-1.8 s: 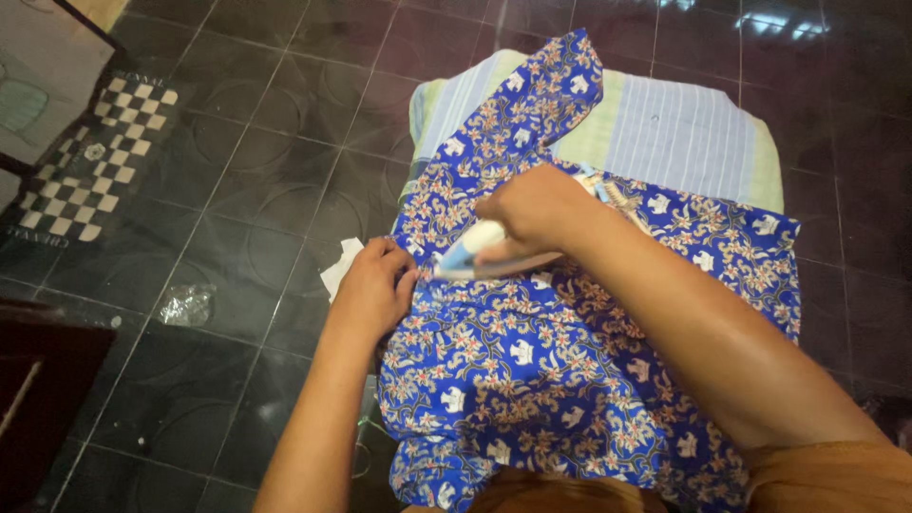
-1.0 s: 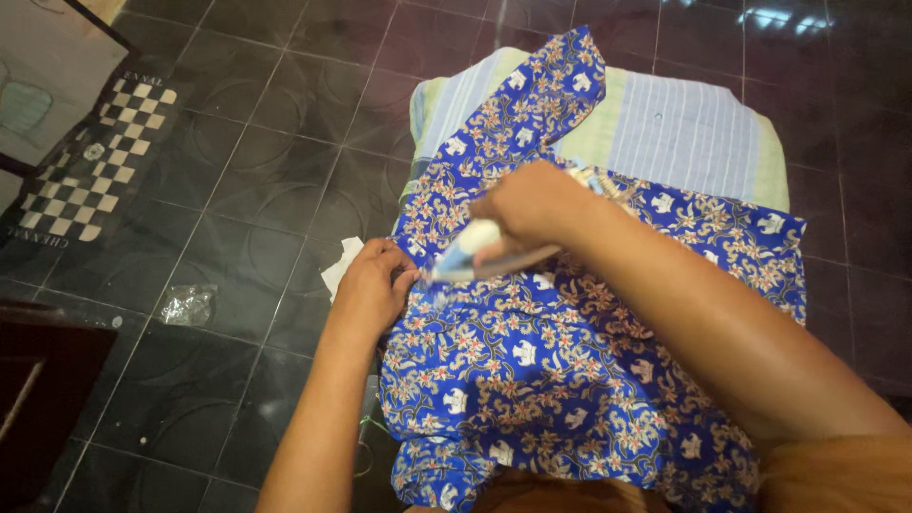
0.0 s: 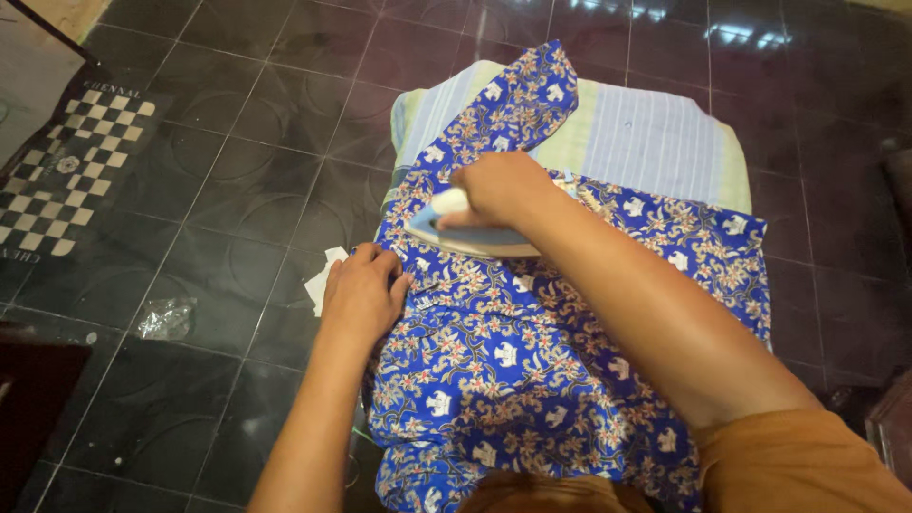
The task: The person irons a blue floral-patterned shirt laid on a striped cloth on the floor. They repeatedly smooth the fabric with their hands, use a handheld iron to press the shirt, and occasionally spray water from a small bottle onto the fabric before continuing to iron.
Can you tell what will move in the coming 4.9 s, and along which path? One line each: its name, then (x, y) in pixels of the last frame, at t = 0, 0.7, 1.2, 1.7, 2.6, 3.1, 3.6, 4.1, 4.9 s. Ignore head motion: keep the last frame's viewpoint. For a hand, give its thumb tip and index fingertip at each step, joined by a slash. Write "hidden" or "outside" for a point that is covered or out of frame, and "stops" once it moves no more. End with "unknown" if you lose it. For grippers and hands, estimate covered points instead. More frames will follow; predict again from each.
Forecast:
blue and white iron: (477, 225) (554, 220) (597, 215) (594, 211) (673, 239) (704, 257) (704, 251) (716, 256) (721, 263)
left hand: (409, 277)/(395, 272) (405, 278)/(391, 271) (408, 278)/(393, 272) (406, 277)/(393, 271) (489, 244)/(477, 241) (526, 189)/(513, 189) (559, 209)/(558, 203) (577, 202)/(565, 199) (576, 196)/(567, 190)
right hand: (442, 230)/(459, 191) (520, 217)/(549, 184) (561, 194)/(598, 172) (559, 181)/(600, 170) (636, 214)/(678, 206) (663, 234)/(706, 222) (670, 230)/(711, 222) (681, 237)/(721, 232) (686, 241)/(726, 232)

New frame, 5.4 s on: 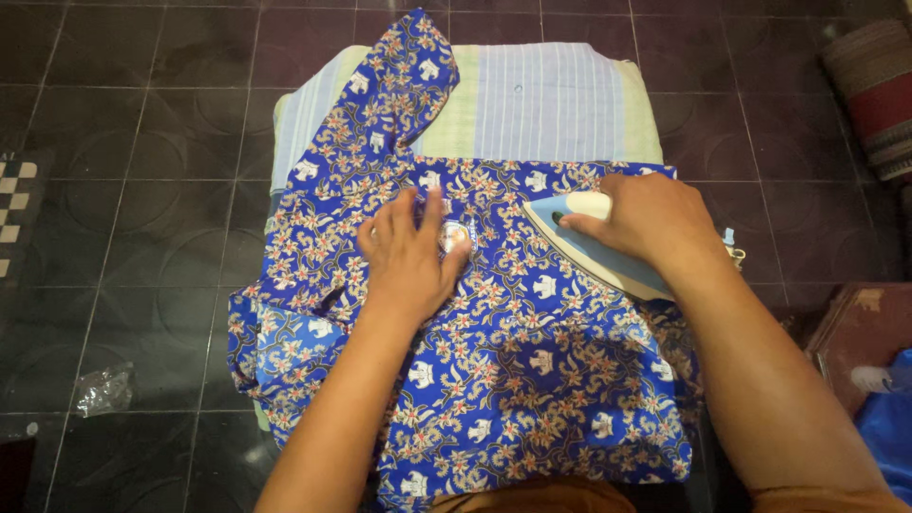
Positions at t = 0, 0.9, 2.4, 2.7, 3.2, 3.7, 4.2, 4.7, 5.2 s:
blue and white iron: (601, 242) (609, 252) (580, 259) (592, 256) (559, 261) (548, 255) (551, 264) (547, 279) (570, 272)
left hand: (471, 245)/(443, 193) (317, 304)/(325, 299) (478, 394)/(469, 322) (481, 401)/(468, 330) stops
right hand: (564, 226)/(607, 204) (615, 174)/(633, 173) (562, 252)/(565, 211) (568, 250)/(575, 215) (544, 265)/(549, 233) (529, 262)/(542, 228) (534, 274)/(542, 242) (536, 294)/(543, 262) (556, 282)/(560, 247)

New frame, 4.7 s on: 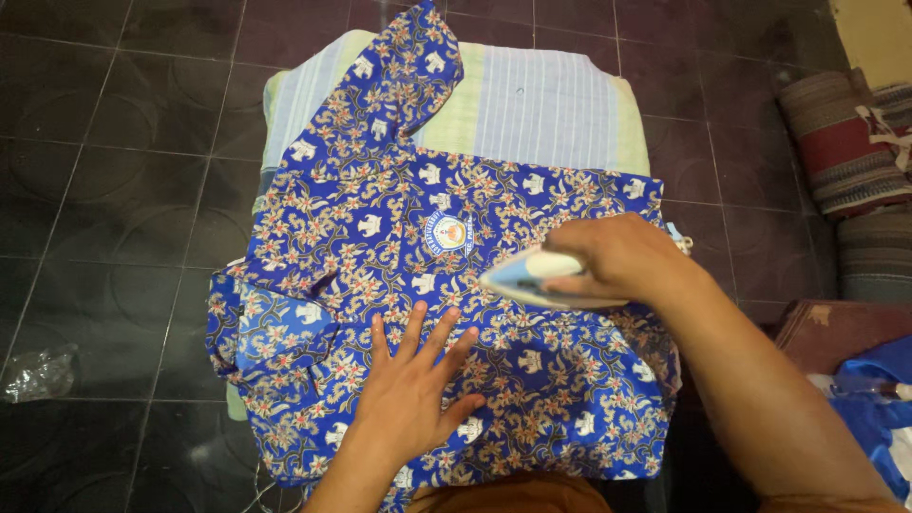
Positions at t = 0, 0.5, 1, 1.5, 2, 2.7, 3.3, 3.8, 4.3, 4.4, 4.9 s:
blue and white iron: (559, 278) (580, 273) (594, 272) (595, 253) (561, 239) (550, 256) (558, 262) (551, 265) (558, 263) stops
left hand: (482, 400)/(473, 327) (483, 399)/(472, 327) (482, 402)/(471, 330) (481, 401)/(474, 329) (481, 401)/(473, 328) (481, 401)/(473, 327) (481, 403)/(474, 328) (481, 403)/(472, 328) (458, 261)/(452, 237) (461, 259)/(445, 228) (452, 271)/(442, 236)
right hand: (547, 291)/(554, 261) (567, 282)/(571, 248) (578, 275)/(592, 241) (573, 246)/(596, 214) (537, 225)/(558, 191) (525, 243)/(551, 214) (538, 263)/(553, 234) (536, 270)/(548, 238) (542, 270)/(558, 236) stops

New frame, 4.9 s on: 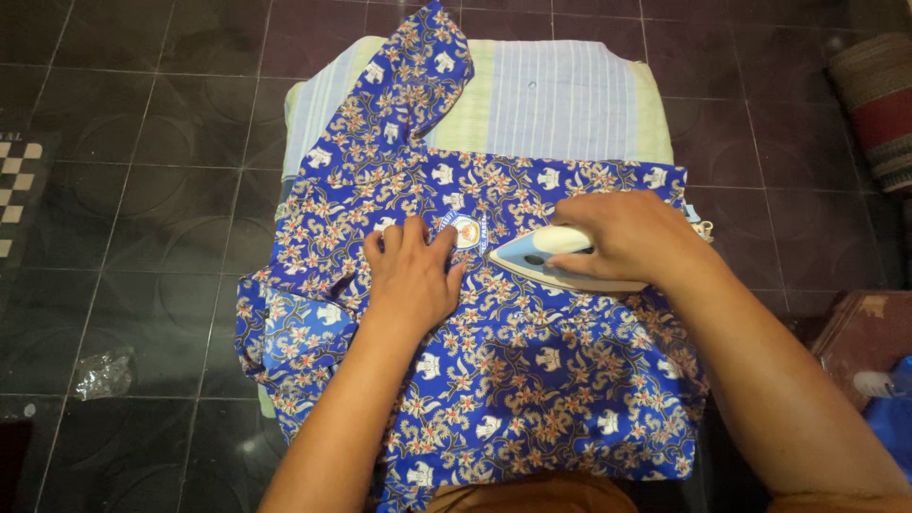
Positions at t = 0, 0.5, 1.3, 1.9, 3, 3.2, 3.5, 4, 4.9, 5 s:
blue and white iron: (567, 259) (568, 248) (564, 246) (562, 241) (568, 215) (551, 219) (540, 208) (609, 216) (573, 248) (574, 245)
left hand: (461, 269)/(450, 234) (457, 294)/(412, 228) (459, 296)/(409, 229) (458, 295)/(410, 229) (457, 295)/(404, 230) (457, 294)/(408, 229) (459, 296)/(406, 229) (461, 295)/(397, 239) stops
right hand: (552, 263)/(562, 230) (549, 241)/(567, 210) (543, 238)/(562, 206) (543, 228)/(564, 200) (541, 184)/(571, 155) (534, 199)/(556, 170) (516, 188)/(538, 156) (586, 192)/(613, 162) (559, 248)/(570, 220) (558, 243)/(571, 212)

